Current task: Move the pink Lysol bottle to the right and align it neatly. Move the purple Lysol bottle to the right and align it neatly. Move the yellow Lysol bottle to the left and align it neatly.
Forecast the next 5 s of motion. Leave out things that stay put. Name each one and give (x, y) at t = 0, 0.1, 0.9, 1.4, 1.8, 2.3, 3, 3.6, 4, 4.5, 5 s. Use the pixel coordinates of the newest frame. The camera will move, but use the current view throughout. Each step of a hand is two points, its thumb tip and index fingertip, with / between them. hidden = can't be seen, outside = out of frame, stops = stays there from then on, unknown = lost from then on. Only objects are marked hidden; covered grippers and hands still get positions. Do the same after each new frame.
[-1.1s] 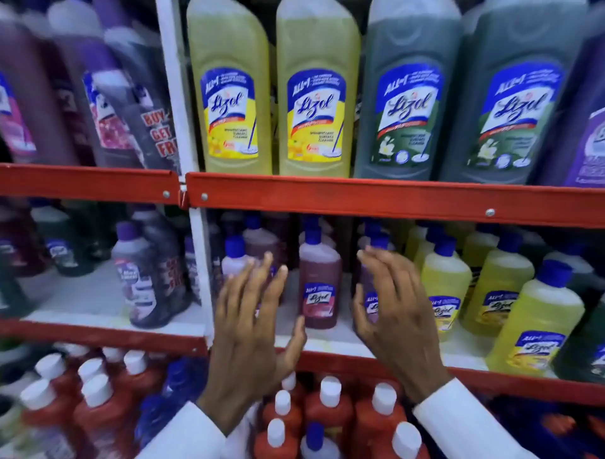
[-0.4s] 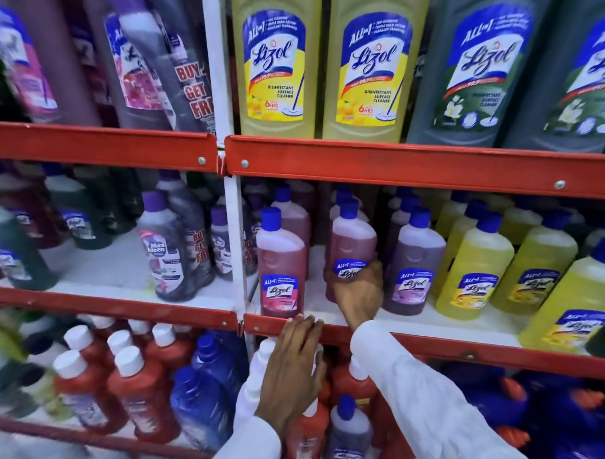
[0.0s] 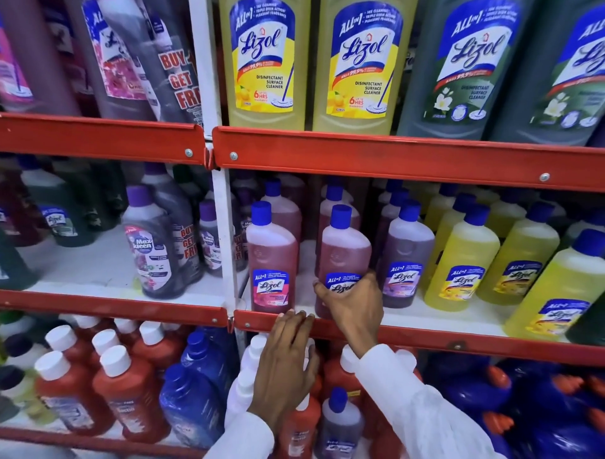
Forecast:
purple Lizol bottle: (404, 257) (404, 257) (404, 254) (409, 272) stops
yellow Lizol bottle: (463, 259) (463, 259) (463, 259) (463, 259) (463, 259) (467, 266) (485, 281) stops
left hand: (313, 349)/(312, 320) (313, 348)/(312, 320) (315, 345)/(312, 318) (317, 344)/(312, 319) (321, 343)/(314, 319) (320, 344)/(312, 320) (324, 342)/(314, 322) (311, 312)/(317, 298) (313, 312)/(318, 299) (385, 333)/(385, 311) (384, 328)/(390, 301)
right hand: (314, 282)/(356, 277) (313, 285)/(357, 280) (371, 274)/(423, 263) (380, 299)/(430, 286) (453, 293)/(488, 284) (432, 287)/(482, 279) (458, 307)/(526, 301) (361, 323)/(356, 297) (357, 323)/(356, 295) (427, 339)/(438, 312) (428, 332)/(420, 298)

